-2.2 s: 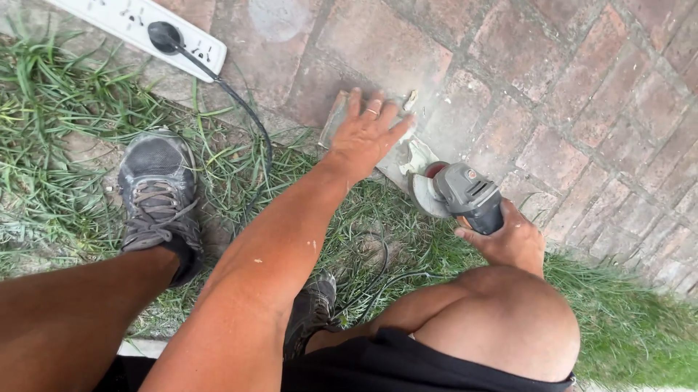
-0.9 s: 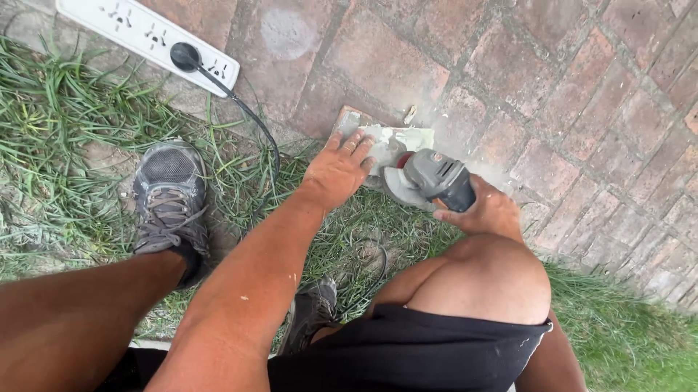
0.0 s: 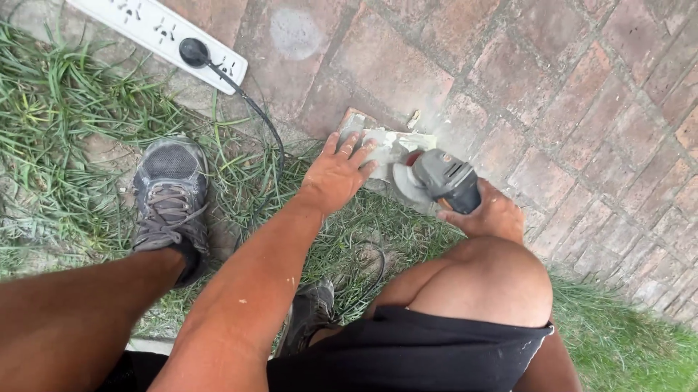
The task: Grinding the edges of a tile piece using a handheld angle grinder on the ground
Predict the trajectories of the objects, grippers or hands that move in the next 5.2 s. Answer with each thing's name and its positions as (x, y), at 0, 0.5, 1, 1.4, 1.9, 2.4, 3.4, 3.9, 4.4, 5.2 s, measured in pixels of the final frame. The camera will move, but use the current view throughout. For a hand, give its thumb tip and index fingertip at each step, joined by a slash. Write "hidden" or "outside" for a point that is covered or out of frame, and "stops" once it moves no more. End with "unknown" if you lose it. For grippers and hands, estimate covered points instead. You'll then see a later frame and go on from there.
grey and orange angle grinder: (446, 180) (449, 183) (445, 176) (451, 162) (447, 162) (442, 161) (427, 161) (425, 157) (419, 157) (411, 156)
pale rectangular tile piece with mortar patches: (396, 152) (396, 150) (397, 150) (392, 153) (389, 151) (385, 151) (380, 149) (378, 147) (375, 148) (368, 146)
left hand: (354, 178)/(372, 167) (351, 181)/(369, 169) (354, 182)/(371, 167) (352, 179)/(368, 166) (349, 179)/(370, 168) (348, 180)/(370, 168) (356, 209)/(368, 189) (353, 210)/(365, 188) stops
right hand: (439, 217)/(470, 190) (443, 217)/(474, 193) (440, 214)/(468, 180) (445, 200)/(475, 177) (445, 199)/(473, 172) (438, 197)/(464, 168) (427, 199)/(454, 168) (425, 197)/(452, 167) (418, 196)/(447, 164) (411, 195)/(438, 161)

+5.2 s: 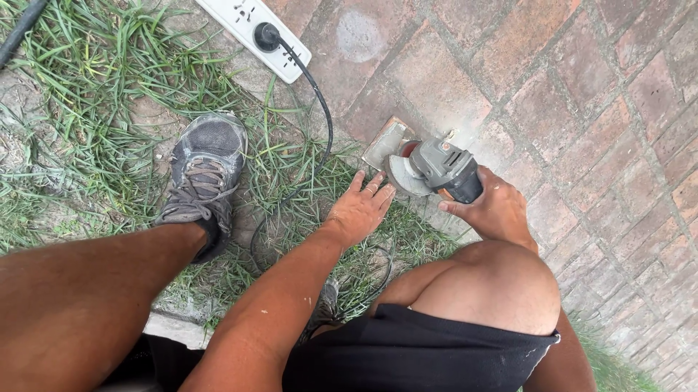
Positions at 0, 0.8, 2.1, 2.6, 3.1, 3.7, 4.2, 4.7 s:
grey and orange angle grinder: (446, 171) (473, 219) (484, 222) (490, 245) (530, 263) (444, 243) (451, 226) (448, 212)
pale rectangular tile piece with mortar patches: (401, 155) (432, 168) (437, 167) (407, 164) (421, 169) (424, 168) (441, 169) (438, 164)
left hand: (373, 214)/(389, 198) (395, 187)/(401, 181) (393, 187)/(406, 181) (382, 167)/(381, 158) (374, 183)/(387, 167) (375, 176)/(389, 167) (393, 180)/(397, 177) (380, 172)/(387, 168)
right hand: (441, 209)/(470, 180) (463, 250)/(494, 230) (476, 243)/(501, 232) (476, 262)/(512, 253) (505, 291)/(552, 281) (421, 264)/(453, 262) (429, 249)/(463, 246) (428, 238)/(462, 230)

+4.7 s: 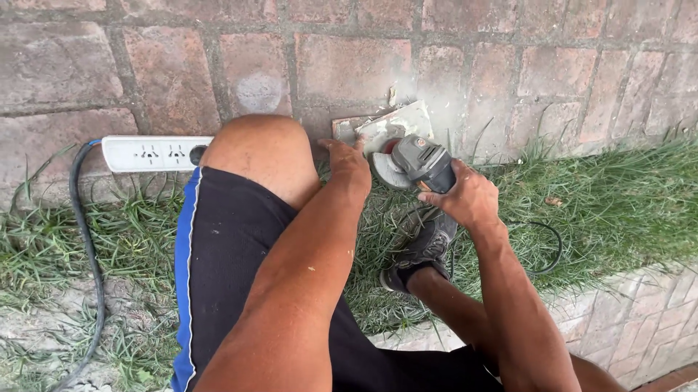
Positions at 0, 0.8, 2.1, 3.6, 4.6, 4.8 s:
grey and orange angle grinder: (424, 163) (439, 168) (434, 160) (443, 153) (424, 145) (420, 144)
left hand: (350, 172)/(358, 160) (351, 173)/(366, 156) (351, 175)/(363, 159) (348, 180)/(365, 156) (360, 176)/(366, 154) (336, 187)/(362, 152)
right hand: (419, 198)/(450, 166) (434, 202)/(463, 172) (428, 195)/(453, 171) (435, 189)/(464, 170) (421, 182)/(449, 158) (418, 180)/(448, 152)

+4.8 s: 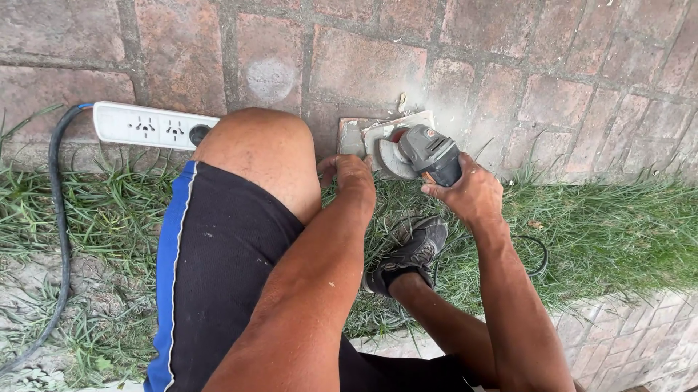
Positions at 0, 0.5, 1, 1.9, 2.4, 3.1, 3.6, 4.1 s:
grey and orange angle grinder: (429, 155) (437, 152) (487, 201) (498, 147) (484, 148) (482, 152) (478, 150) (475, 151)
left hand: (336, 188)/(365, 156) (341, 187)/(362, 158) (361, 173)/(367, 158) (378, 199)/(384, 172) (378, 196)/(382, 168) (382, 186)/(377, 166) stops
right hand: (423, 190)/(454, 167) (426, 190)/(457, 167) (492, 238)/(517, 200) (515, 175)/(520, 132) (503, 173)/(506, 129) (502, 177)/(504, 134) (496, 176)/(499, 130) (493, 175)/(494, 131)

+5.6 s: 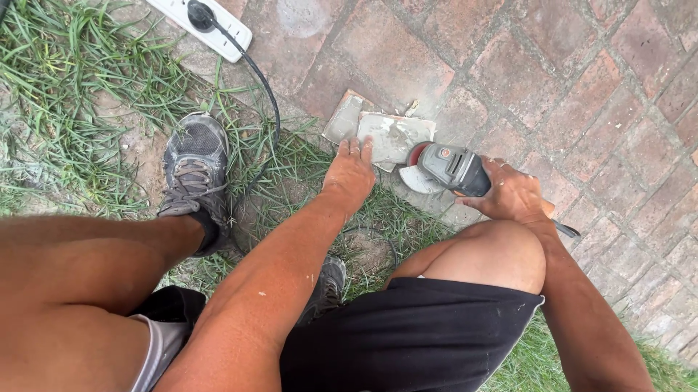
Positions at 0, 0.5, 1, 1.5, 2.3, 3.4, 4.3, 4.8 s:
grey and orange angle grinder: (456, 171) (455, 162) (454, 158) (445, 149) (439, 134) (432, 134) stops
right hand: (458, 202)/(481, 155) (468, 195)/(484, 148) (466, 191)/(483, 141) (462, 183)/(474, 130) (452, 169)/(465, 116) (444, 169)/(457, 115) stops

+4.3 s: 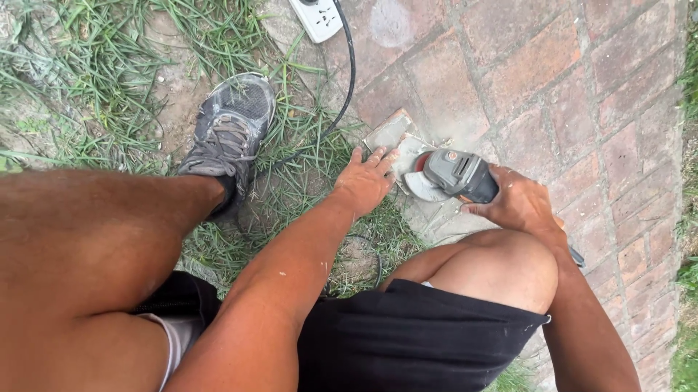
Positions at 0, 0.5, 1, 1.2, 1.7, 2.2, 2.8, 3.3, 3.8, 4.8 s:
grey and orange angle grinder: (461, 176) (459, 177) (459, 171) (457, 172) (460, 184) (474, 200) (466, 195) (465, 189) (464, 190) (469, 202)
right hand: (465, 210)/(487, 168) (463, 211)/(486, 168) (464, 207)/(484, 162) (459, 209)/(482, 164) (464, 218)/(483, 177) (472, 233)/(494, 202) (468, 229)/(490, 189) (468, 224)/(491, 182) (468, 227)/(491, 184) (468, 235)/(492, 197)

